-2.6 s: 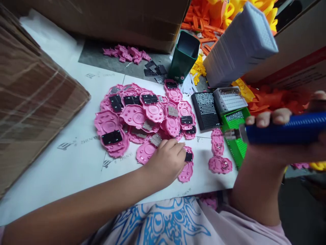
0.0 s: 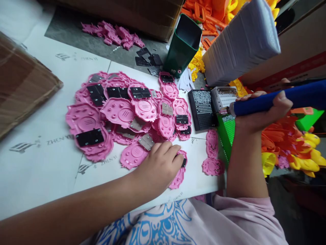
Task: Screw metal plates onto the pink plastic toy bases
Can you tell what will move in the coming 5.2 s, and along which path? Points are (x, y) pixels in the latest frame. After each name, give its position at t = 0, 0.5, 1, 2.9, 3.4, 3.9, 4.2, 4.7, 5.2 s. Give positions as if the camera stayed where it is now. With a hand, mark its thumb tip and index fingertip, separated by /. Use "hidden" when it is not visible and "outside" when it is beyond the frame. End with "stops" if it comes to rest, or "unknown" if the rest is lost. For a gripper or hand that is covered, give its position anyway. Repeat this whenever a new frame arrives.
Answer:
blue electric screwdriver: (280, 101) (287, 109) hidden hidden outside outside outside outside outside
pink toy base with black plate: (179, 170) (179, 172) (179, 172) (183, 178) (131, 96) (148, 106) stops
pink toy base: (213, 167) (213, 167) (213, 167) (213, 167) (213, 167) (213, 167) (213, 167) (199, 172) (201, 170)
left hand: (176, 163)/(180, 158) (177, 166)/(181, 159) (178, 164)/(183, 153) (186, 176)/(188, 159) (140, 98)/(129, 67) (170, 144)/(188, 135) (203, 204)/(211, 174) (187, 191)/(190, 167) (187, 161)/(190, 156)
right hand: (287, 98)/(281, 84) (315, 104)/(310, 87) unknown

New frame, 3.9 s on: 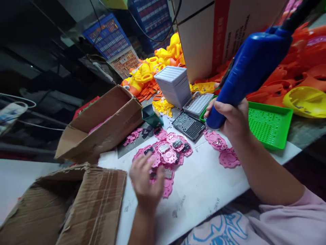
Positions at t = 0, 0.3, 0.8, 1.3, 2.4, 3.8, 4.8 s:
blue electric screwdriver: (244, 73) (240, 78) (234, 79) (224, 85) (226, 82) (224, 86) (221, 90)
pink toy base: (229, 159) (229, 159) (216, 173) (203, 170) (202, 166) (205, 165) (204, 169)
left hand: (163, 168)/(161, 159) (239, 200)/(229, 168) (218, 196)/(209, 174) (195, 170)/(197, 165) (153, 133)/(150, 133) (200, 167)/(204, 169) (204, 173)/(199, 173)
right hand: (212, 104)/(217, 98) (210, 104)/(216, 99) (209, 108)/(214, 102) (203, 110)/(208, 108) stops

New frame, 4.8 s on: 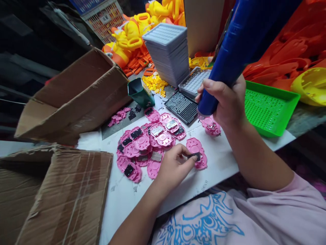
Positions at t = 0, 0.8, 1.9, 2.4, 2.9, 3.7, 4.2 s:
blue electric screwdriver: (237, 48) (246, 40) (233, 59) (215, 90) (203, 110) (224, 67) (209, 85)
pink toy base: (197, 154) (194, 154) (189, 157) (188, 150) (187, 145) (191, 153) (193, 151)
dark metal plate: (195, 157) (198, 158) (202, 159) hidden hidden (201, 160) (203, 159)
left hand: (195, 157)/(190, 157) (199, 160)/(201, 155) (200, 164)/(200, 163) unknown
right hand: (202, 81)/(213, 76) (203, 80)/(212, 76) (204, 88)/(206, 75) (192, 77)/(188, 64) (215, 93)/(203, 80) (215, 79)/(206, 59) (206, 81)/(198, 64)

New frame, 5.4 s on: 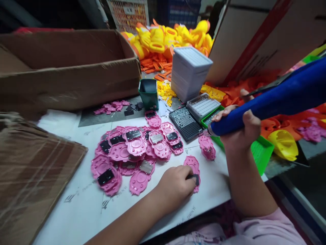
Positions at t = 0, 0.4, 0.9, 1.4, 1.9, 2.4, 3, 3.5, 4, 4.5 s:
blue electric screwdriver: (270, 101) (242, 83) (233, 84) (235, 84) (234, 83) (257, 81) (245, 164) (243, 161) (245, 163) (238, 168)
right hand: (245, 111)/(239, 105) (224, 88)/(225, 85) (217, 90)/(217, 89) (219, 91)/(218, 93) (215, 93)/(216, 92) (243, 92)/(233, 89) (254, 168)/(242, 141) (248, 163)/(237, 137) (248, 167)/(237, 139) (233, 178)/(226, 149)

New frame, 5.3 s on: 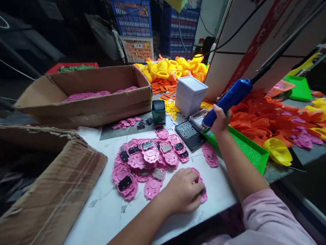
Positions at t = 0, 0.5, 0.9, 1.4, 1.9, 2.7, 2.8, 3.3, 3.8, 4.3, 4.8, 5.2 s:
blue electric screwdriver: (228, 101) (226, 103) (225, 103) (240, 100) (260, 147) (257, 147) (259, 147) (247, 105) (228, 102) (225, 101) (244, 100) (253, 144)
pink toy base: (199, 185) (199, 188) (200, 184) (201, 178) (200, 179) (200, 178) (200, 178) (202, 184) (202, 185) (201, 184) stops
dark metal plate: (202, 191) (201, 190) (203, 184) (204, 179) (203, 178) (203, 178) (204, 179) (204, 178) (202, 176) stops
left hand: (200, 198)/(202, 191) (196, 200)/(203, 188) (200, 194)/(204, 178) (201, 192)/(202, 177) (202, 189)/(202, 178) (202, 189)/(203, 179) (203, 189)/(202, 180) (210, 205)/(202, 177) (201, 204)/(208, 182) (205, 208)/(206, 179) (205, 208)/(202, 171) (207, 205)/(200, 168)
right hand: (214, 105)/(217, 100) (214, 107)/(216, 103) (213, 107)/(214, 106) (226, 106)/(223, 105) (243, 156)/(235, 150) (231, 160)/(225, 153) (230, 160)/(225, 151) (230, 114)/(227, 111) (215, 107)/(216, 105) (214, 107)/(214, 105) (229, 108)/(224, 105) (241, 153)/(232, 148)

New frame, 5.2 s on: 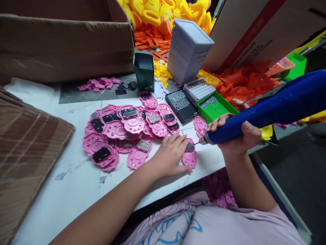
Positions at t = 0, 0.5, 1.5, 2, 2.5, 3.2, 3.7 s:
blue electric screwdriver: (265, 112) (257, 114) (254, 126) (256, 115) (254, 114) (258, 112) (237, 59)
left hand: (192, 173)/(189, 141) (192, 172)/(190, 142) (189, 152)/(186, 155) (195, 171)/(191, 146) (192, 175)/(191, 152) stops
right hand: (247, 123)/(234, 118) (239, 122)/(228, 119) (251, 136)/(233, 120) (245, 119)/(236, 113) (237, 121)/(229, 117) (231, 127)/(224, 118) (217, 70)/(218, 66)

